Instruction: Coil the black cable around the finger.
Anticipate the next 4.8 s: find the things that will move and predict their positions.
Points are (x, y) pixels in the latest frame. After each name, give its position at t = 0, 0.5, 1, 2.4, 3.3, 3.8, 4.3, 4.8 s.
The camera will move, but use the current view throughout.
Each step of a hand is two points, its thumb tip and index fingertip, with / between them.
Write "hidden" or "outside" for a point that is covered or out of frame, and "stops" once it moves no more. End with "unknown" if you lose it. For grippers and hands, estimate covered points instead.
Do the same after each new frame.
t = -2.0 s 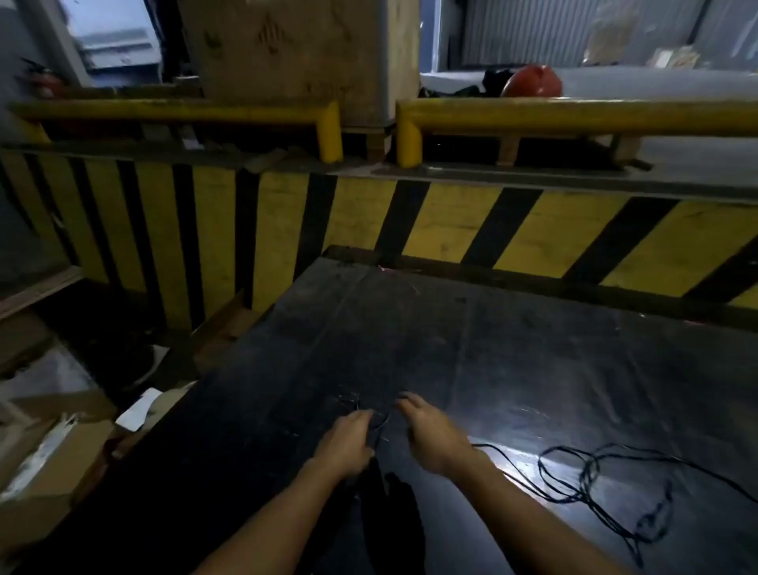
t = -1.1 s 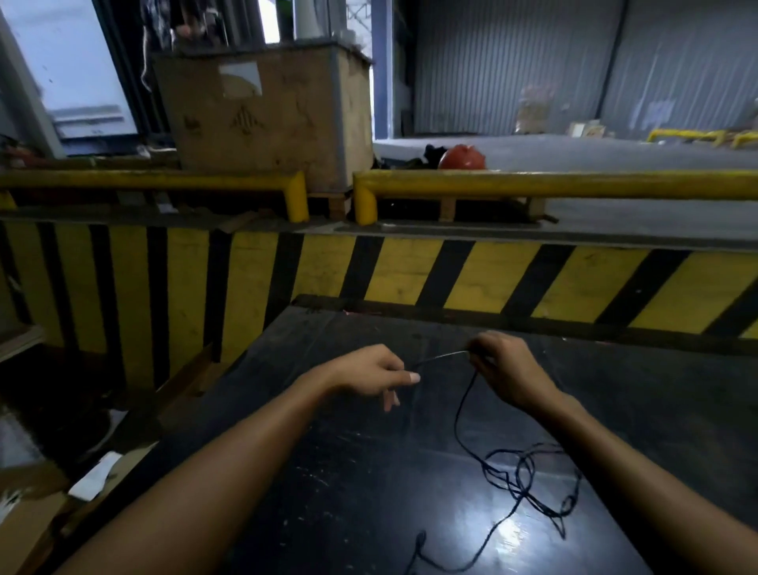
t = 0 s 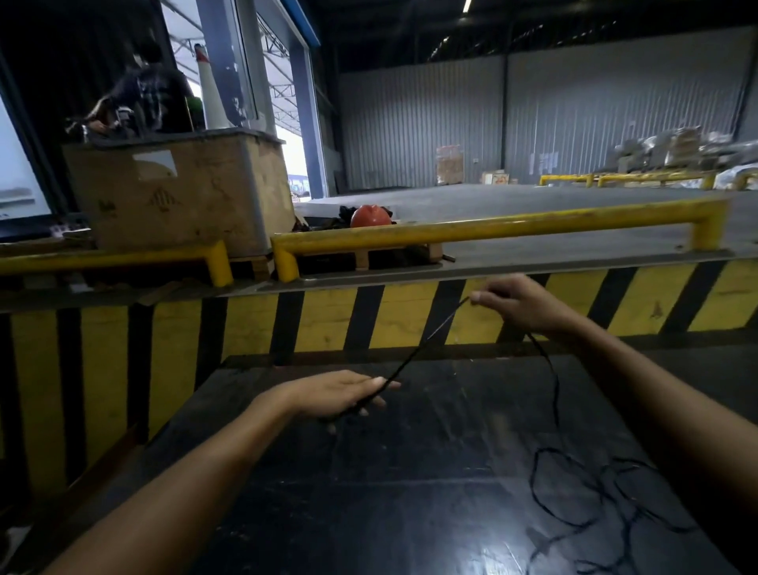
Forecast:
black cable: (557, 439) (421, 439) (560, 424) (580, 456) (621, 387) (438, 348) (411, 377) (395, 340)
left hand: (385, 377)/(403, 383) (370, 255)/(390, 237) (454, 369)/(484, 377) (421, 318)/(424, 336) (440, 378)/(449, 403) (437, 274)/(456, 269) (415, 337)/(448, 349) (377, 310)/(390, 295)
right hand: (472, 296)/(469, 305) (409, 451)/(431, 470) (489, 284)/(493, 290) (505, 364)/(515, 376) (524, 332)/(527, 336) (448, 395)/(453, 411) (455, 339)/(458, 356) (437, 431)/(448, 454)

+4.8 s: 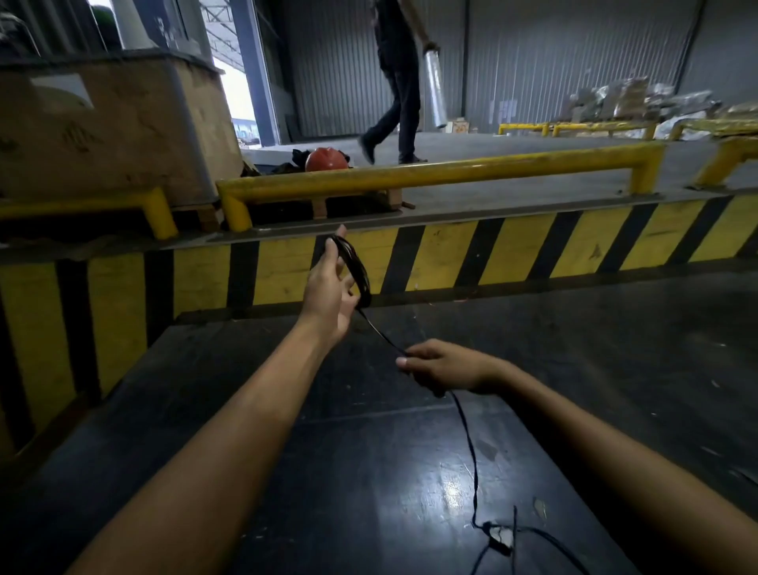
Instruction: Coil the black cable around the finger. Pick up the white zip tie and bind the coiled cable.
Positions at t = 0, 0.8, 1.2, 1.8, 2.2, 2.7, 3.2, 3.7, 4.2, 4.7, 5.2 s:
black cable: (353, 275) (345, 240) (345, 337) (342, 300) (345, 377) (334, 342) (332, 448) (388, 471) outside outside (281, 513)
white clip-like cable tie: hidden hidden hidden hidden hidden hidden hidden outside outside outside (342, 481)
left hand: (333, 244)/(347, 230) (314, 209)/(339, 195) (363, 297)/(383, 312) (349, 272)/(367, 283) (353, 330)/(392, 341) (332, 298)/(362, 290) (363, 387)/(386, 439) (405, 375)/(391, 440) (383, 477)/(367, 537) outside (316, 460)/(325, 462)
right hand: (395, 359)/(407, 378) (385, 338)/(391, 362) (413, 234)/(419, 243) (384, 374)/(397, 385) (438, 305)/(437, 321) (338, 435)/(356, 442) (375, 388)/(381, 397) (429, 418)/(415, 433) (391, 534)/(381, 552) outside (350, 469)/(352, 466)

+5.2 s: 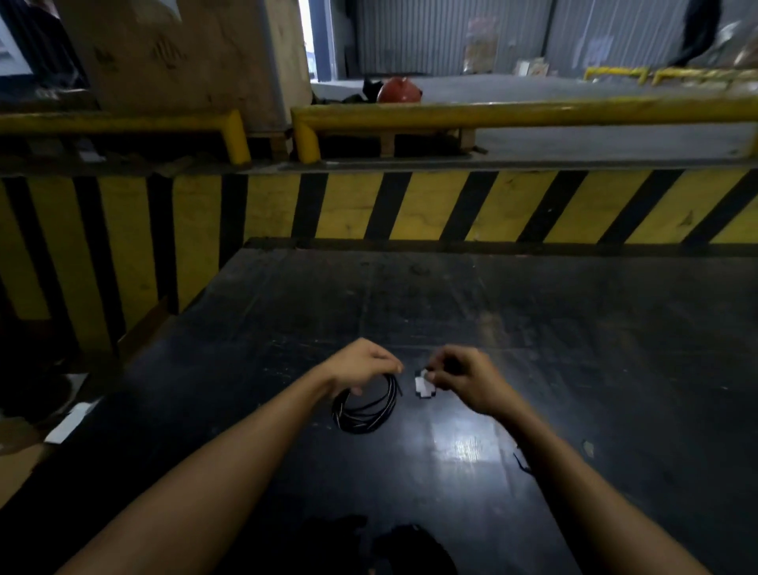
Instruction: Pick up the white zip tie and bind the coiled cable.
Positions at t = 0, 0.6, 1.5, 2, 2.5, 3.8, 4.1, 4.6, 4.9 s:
black cable: (365, 403) (402, 268) (445, 237) (445, 224) (478, 237) (502, 262) (500, 275) (506, 297) (508, 353)
white clip-like cable tie: (424, 384) (449, 239) (523, 180) (501, 203) (509, 199) (538, 207) (537, 226) (550, 270) (554, 346)
left hand: (398, 365)/(404, 370) (443, 223)/(432, 235) (463, 180)/(465, 196) (444, 164)/(441, 178) (472, 178)/(476, 192) (523, 189)/(525, 225) (525, 203)/(512, 245) (532, 269)/(522, 274) (498, 361)/(494, 338)
right hand: (428, 378)/(431, 375) (450, 231)/(446, 223) (523, 181)/(521, 178) (490, 212)/(480, 213) (499, 204)/(500, 200) (531, 208)/(534, 212) (528, 225)/(536, 227) (540, 271)/(547, 265) (552, 343)/(559, 341)

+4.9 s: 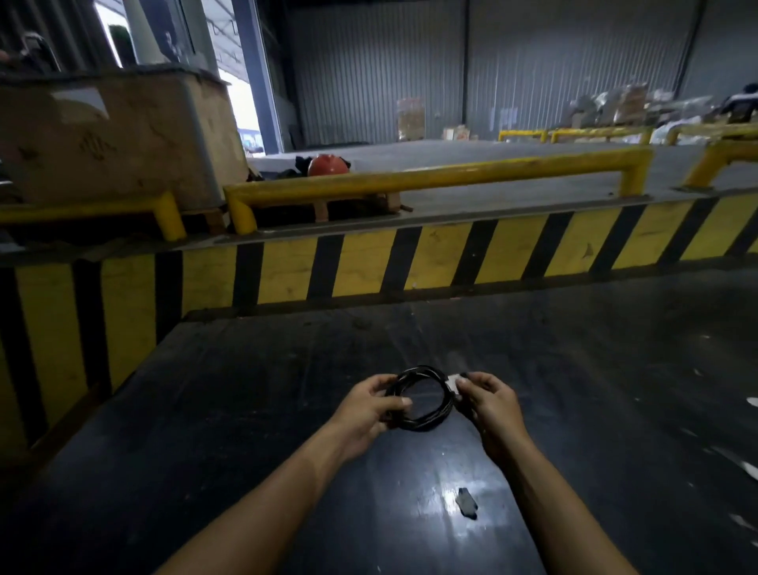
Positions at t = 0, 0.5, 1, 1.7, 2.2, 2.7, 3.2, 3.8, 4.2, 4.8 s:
black cable: (419, 397) (378, 511) (380, 483) (457, 334) (461, 340) (449, 359) (451, 328) (430, 367) (438, 359) (474, 351)
white clip-like cable tie: (454, 384) (402, 506) (407, 489) (493, 347) (501, 361) (481, 383) (480, 383) (434, 428) (440, 415) (482, 402)
white clip-like cable tie: (467, 503) (467, 503) (435, 465) (466, 313) (465, 316) (541, 281) (496, 301) (469, 349) (459, 342) (486, 329)
left hand: (410, 406)/(406, 384) (384, 508)/(365, 486) (381, 468)/(387, 458) (457, 298)/(466, 304) (456, 299)/(465, 308) (456, 295)/(464, 320) (429, 326)/(434, 315) (415, 344)/(422, 339) (425, 336)/(435, 330) (465, 327)/(468, 320)
right hand: (457, 381)/(462, 379) (470, 498)/(485, 503) (433, 471)/(438, 463) (466, 315)/(459, 296) (461, 309)/(458, 299) (511, 298)/(525, 261) (459, 316)/(464, 294) (463, 351)/(445, 357) (455, 348)/(447, 336) (489, 336)/(485, 322)

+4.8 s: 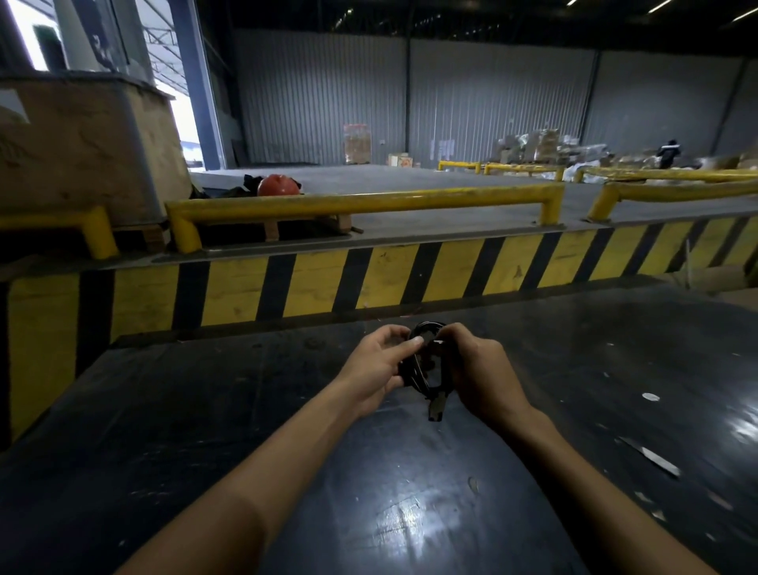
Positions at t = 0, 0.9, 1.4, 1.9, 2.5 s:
black cable: (428, 362) (454, 391) (431, 464) (418, 442) (393, 489)
white clip-like cable tie: (436, 407) (433, 440) (390, 506) (381, 447) (364, 479)
white clip-like cable tie: (438, 341) (479, 350) (458, 427) (448, 421) (420, 482)
left hand: (420, 341)/(422, 335) (447, 378)/(444, 331) (427, 438)/(438, 380) (399, 466)/(404, 439) (375, 485)/(372, 484)
right hand: (441, 347)/(437, 335) (469, 352)/(467, 347) (452, 416)/(452, 414) (448, 415)/(449, 410) (424, 479)/(425, 478)

